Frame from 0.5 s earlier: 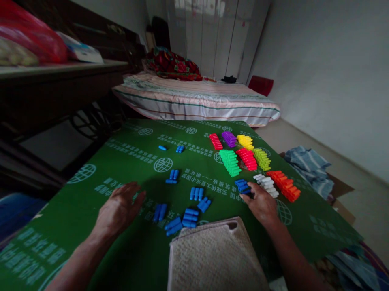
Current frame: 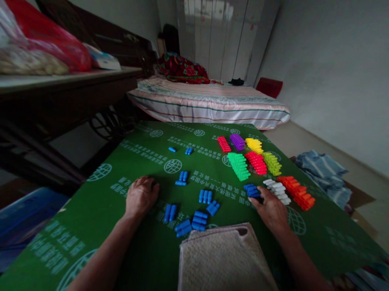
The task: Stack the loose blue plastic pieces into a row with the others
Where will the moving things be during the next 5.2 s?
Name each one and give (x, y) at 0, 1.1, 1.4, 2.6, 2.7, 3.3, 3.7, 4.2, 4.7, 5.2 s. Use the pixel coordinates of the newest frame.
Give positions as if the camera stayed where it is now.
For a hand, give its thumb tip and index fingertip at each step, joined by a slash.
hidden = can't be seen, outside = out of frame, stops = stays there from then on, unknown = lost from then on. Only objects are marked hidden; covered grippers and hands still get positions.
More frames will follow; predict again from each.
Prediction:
single blue plastic peg: (172, 150) (165, 157) (163, 159) (259, 203) stops
single blue plastic peg: (181, 184) (181, 184) (181, 184) (181, 184) (181, 184) (181, 184) (181, 184) (181, 184) (177, 183) (186, 191)
right hand: (253, 197)/(257, 188) (170, 159)/(167, 157) (163, 159)/(165, 163) (259, 205)/(260, 198) (259, 204)/(259, 195) (258, 202)/(262, 190) (257, 202)/(262, 191) (221, 195)/(218, 190) (180, 190)/(176, 189) (187, 192)/(188, 188)

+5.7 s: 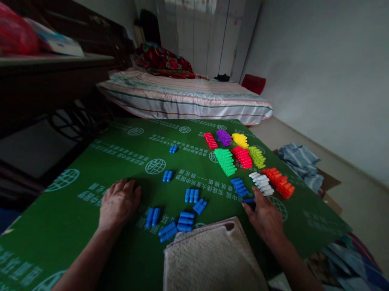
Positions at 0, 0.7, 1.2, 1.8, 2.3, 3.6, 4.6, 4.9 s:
blue two-peg plastic piece: (173, 149) (173, 149) (173, 149) (173, 149) (172, 149) (250, 206) stops
right hand: (248, 202)/(253, 188) (245, 198)/(250, 187) (245, 201)/(250, 188) (186, 184)/(186, 179) (167, 154)/(168, 153) (253, 212)/(250, 203) (250, 208)/(252, 195) (250, 210)/(253, 197)

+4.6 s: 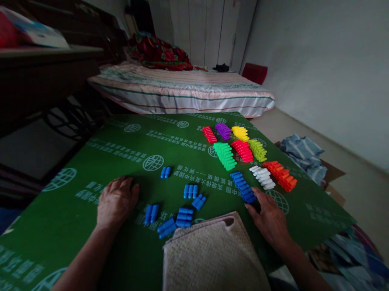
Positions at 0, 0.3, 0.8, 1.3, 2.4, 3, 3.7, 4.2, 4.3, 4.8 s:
blue two-peg plastic piece: (165, 172) (165, 172) (165, 172) (164, 178) (256, 206) (256, 205) (254, 204) (252, 209) stops
right hand: (250, 203)/(252, 190) (250, 205)/(253, 191) (182, 189)/(183, 185) (168, 181)/(164, 177) (256, 212)/(257, 199) (256, 210)/(256, 198) (256, 210)/(256, 197) (246, 209)/(246, 198) (232, 206)/(231, 197) (182, 195)/(186, 191)

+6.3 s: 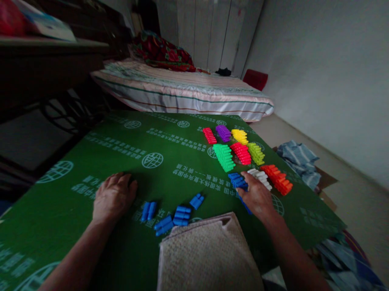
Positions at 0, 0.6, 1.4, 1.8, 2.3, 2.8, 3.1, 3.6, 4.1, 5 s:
blue two-peg plastic piece: (197, 201) (197, 201) (197, 201) (198, 204) (246, 193) (245, 193) stops
right hand: (240, 187)/(242, 173) (239, 186)/(241, 173) (216, 196)/(213, 185) (201, 211)/(196, 204) (247, 198)/(247, 189) (246, 197)/(248, 183) (245, 196)/(248, 183) (245, 197)/(249, 182) (246, 196)/(250, 182) (167, 238)/(161, 226)

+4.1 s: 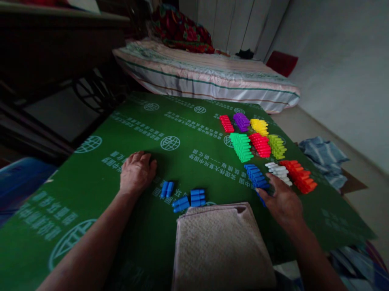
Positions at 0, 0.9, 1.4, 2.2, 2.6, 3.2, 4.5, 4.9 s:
blue two-peg plastic piece: (181, 205) (182, 207) (228, 188) (268, 192) (266, 192) (266, 190) stops
blue two-peg plastic piece: (167, 190) (167, 190) (167, 190) (167, 190) (167, 190) (167, 190) (165, 184) (176, 183)
right hand: (261, 186)/(267, 174) (185, 214)/(179, 202) (224, 191)/(229, 189) (270, 198)/(274, 183) (268, 196)/(273, 182) (267, 196)/(273, 181) (152, 201)/(160, 184) (169, 198)/(167, 191)

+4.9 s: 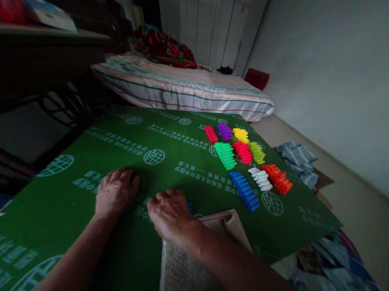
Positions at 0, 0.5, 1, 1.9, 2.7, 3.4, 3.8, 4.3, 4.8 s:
blue two-peg plastic piece: (162, 200) (176, 197) (179, 201) (179, 201) (179, 201) (179, 201) (179, 201) (178, 203) (218, 197)
blue three-peg plastic piece: (189, 207) (187, 209) (185, 211) (247, 176) (243, 180) stops
right hand: (154, 217)/(152, 210) (172, 210)/(170, 205) (182, 220)/(186, 206) (249, 179)/(250, 166) (244, 183)/(244, 168) (243, 183)/(244, 169) (245, 178)/(247, 168) (174, 209)/(176, 201) (216, 200)/(214, 192)

